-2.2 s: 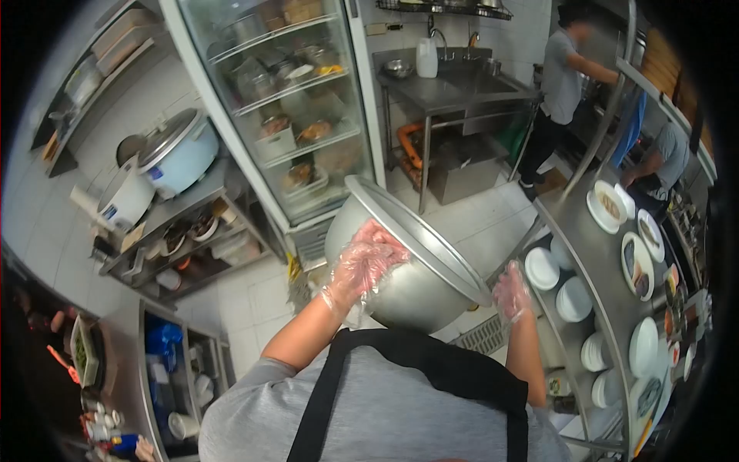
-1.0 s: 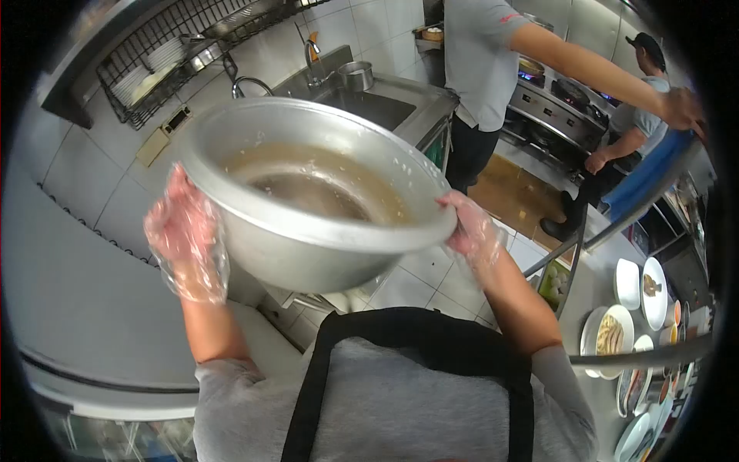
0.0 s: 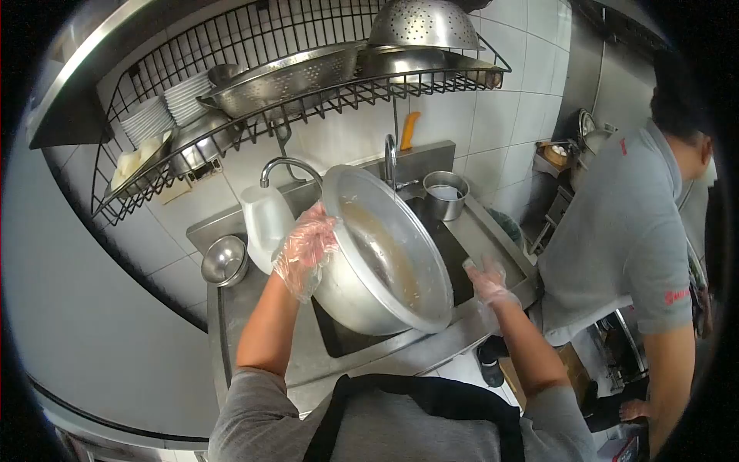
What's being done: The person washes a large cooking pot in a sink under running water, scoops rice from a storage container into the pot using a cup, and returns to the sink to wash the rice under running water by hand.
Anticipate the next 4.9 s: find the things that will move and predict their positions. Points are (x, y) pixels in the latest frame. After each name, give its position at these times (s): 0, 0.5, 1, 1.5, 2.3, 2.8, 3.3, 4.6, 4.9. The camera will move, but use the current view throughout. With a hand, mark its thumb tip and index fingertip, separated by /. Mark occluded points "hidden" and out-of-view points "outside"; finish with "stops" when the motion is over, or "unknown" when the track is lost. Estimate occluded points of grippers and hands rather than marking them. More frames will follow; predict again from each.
large metal cooking pot: (379, 252) (385, 253) (395, 235) (392, 244) (384, 235) stops
left hand: (330, 221)/(336, 206) (316, 240)/(322, 225) (374, 203)/(374, 198) (353, 222)/(338, 216) (359, 240)/(340, 225) (356, 229)/(343, 225) stops
right hand: (465, 265)/(485, 258) (416, 186)/(413, 177) (416, 200)/(417, 200) (390, 253)/(389, 255) (394, 250)/(392, 249) (336, 264)/(332, 260) (420, 266)/(418, 268) (333, 262)/(332, 254) (352, 254)/(358, 248)

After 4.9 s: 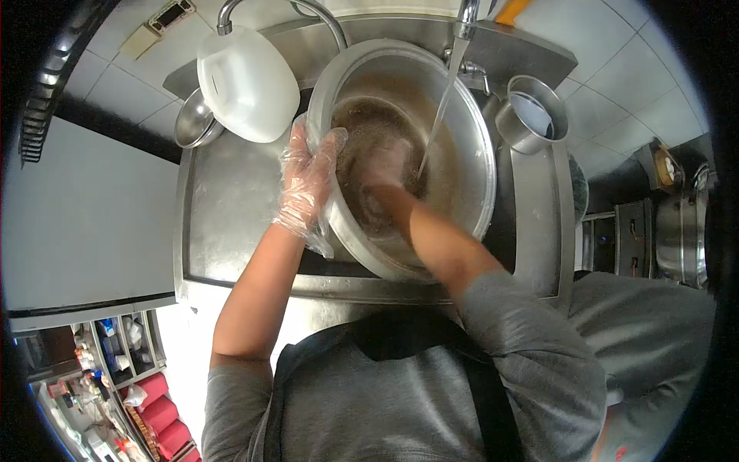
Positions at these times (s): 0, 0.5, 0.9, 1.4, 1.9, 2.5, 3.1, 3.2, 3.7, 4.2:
large metal cooking pot: (401, 159) (400, 160) (401, 160) (402, 159) (331, 154) (313, 163) (363, 138) (379, 141) (409, 153) (408, 155)
left hand: (339, 132)/(326, 114) (337, 134)/(325, 116) (338, 135)/(326, 117) (348, 152)/(331, 129) (355, 105)/(310, 55) (486, 60)/(473, 17) (310, 119)/(287, 52) (323, 116)/(301, 68) (344, 153)/(335, 108) (186, 267)/(180, 205)
right hand: (355, 144)/(370, 134) (349, 126)/(359, 112) (411, 258)/(399, 250) (452, 204)/(453, 203) (425, 183)/(420, 178) (315, 207)/(313, 201) (426, 211)/(416, 212) (442, 215)/(433, 213) (513, 224)/(515, 208) (654, 212)/(652, 164)

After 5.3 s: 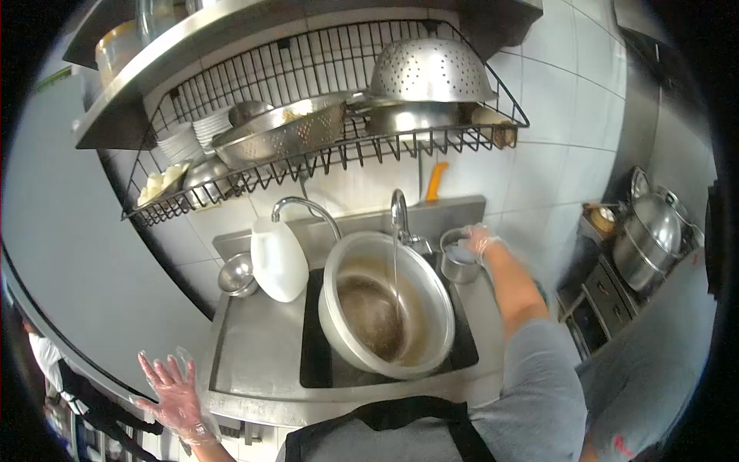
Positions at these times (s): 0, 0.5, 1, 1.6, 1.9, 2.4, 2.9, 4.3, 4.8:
blue scrubbing sponge: (461, 251) (454, 250) (437, 234) (404, 352) (394, 283) (362, 353) (395, 307) hidden (351, 277)
left hand: (137, 402)/(140, 354) outside/(102, 400) (209, 348)/(235, 322) (340, 291)/(322, 271) (336, 294)/(320, 271) (339, 292)/(323, 270) stops
right hand: (462, 244)/(464, 232) (454, 254)/(453, 243) (444, 242)/(439, 237) (408, 349)/(405, 341) (394, 284)/(390, 280) (359, 356)/(356, 351) (392, 306)/(400, 305) (343, 295)/(343, 291) (354, 281)/(357, 282)

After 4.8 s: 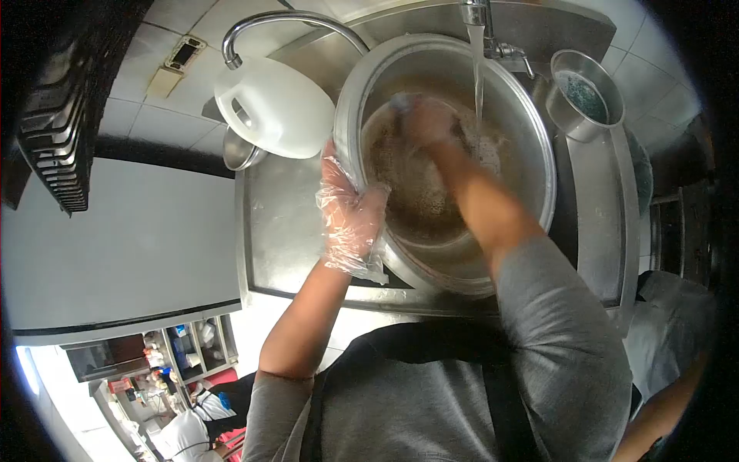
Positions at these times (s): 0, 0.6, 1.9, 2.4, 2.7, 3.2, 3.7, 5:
blue scrubbing sponge: (402, 106) (376, 128) (427, 219) (473, 194) (424, 126) (465, 137) hidden hidden
left hand: (377, 189)/(335, 136) (373, 170)/(331, 140) (372, 166)/(333, 140) (370, 169)/(334, 136) (370, 170)/(334, 139) (372, 170)/(336, 137) (375, 174)/(341, 143) (369, 170)/(328, 138)
right hand: (406, 115)/(412, 113) (371, 131)/(370, 122) (425, 207)/(423, 199) (472, 205)/(472, 199) (428, 123)/(431, 123) (467, 140)/(469, 132) (421, 232)/(420, 228) (388, 172)/(388, 162)

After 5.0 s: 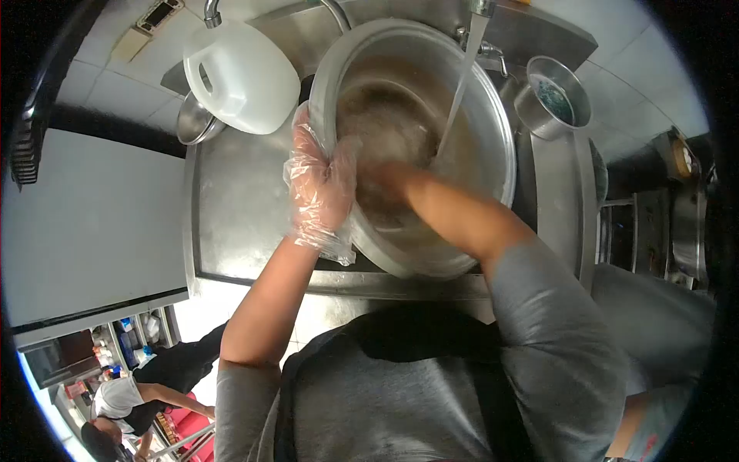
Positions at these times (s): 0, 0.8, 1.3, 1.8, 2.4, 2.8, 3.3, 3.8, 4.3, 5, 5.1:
large metal cooking pot: (412, 148) (413, 149) (414, 147) (419, 148) (383, 156) (298, 134) (273, 127) (408, 164) (429, 167) stops
blue scrubbing sponge: hidden hidden (405, 136) (548, 89) (552, 96) stops
left hand: (348, 141)/(307, 104) (353, 142)/(308, 110) (338, 146)/(305, 113) (355, 154)/(332, 133) (423, 146)/(379, 94) (575, 154)/(544, 26) (548, 155)/(538, 36) (398, 115)/(348, 60) (393, 156)/(389, 109) (524, 166)/(526, 155) (545, 160)/(544, 150)
right hand: (350, 152)/(350, 143) (349, 197)/(345, 188) (396, 136)/(402, 127) (570, 109)/(567, 90) (453, 178)/(455, 176) (362, 201)/(357, 206) (349, 187)/(341, 197) (477, 173)/(480, 171) (555, 120)/(499, 115) (617, 169)/(610, 132) (624, 170)/(620, 125)

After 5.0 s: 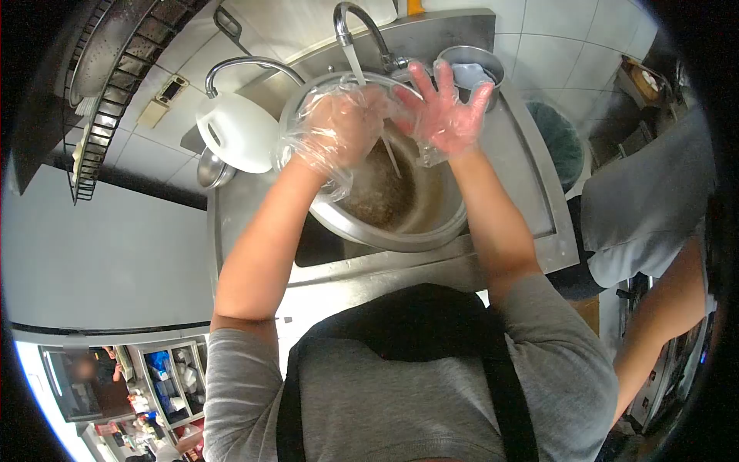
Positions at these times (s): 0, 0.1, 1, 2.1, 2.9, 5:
left hand: (374, 112)/(380, 107) (376, 100)/(381, 97) (391, 182)/(385, 169) (299, 145)/(274, 133) (293, 139)/(272, 131) (300, 148)/(278, 145)
right hand: (491, 87)/(444, 61) (496, 83)/(449, 51) (427, 87)/(411, 89) (414, 172)/(414, 170) (415, 223)/(410, 226) (421, 72)/(421, 60)

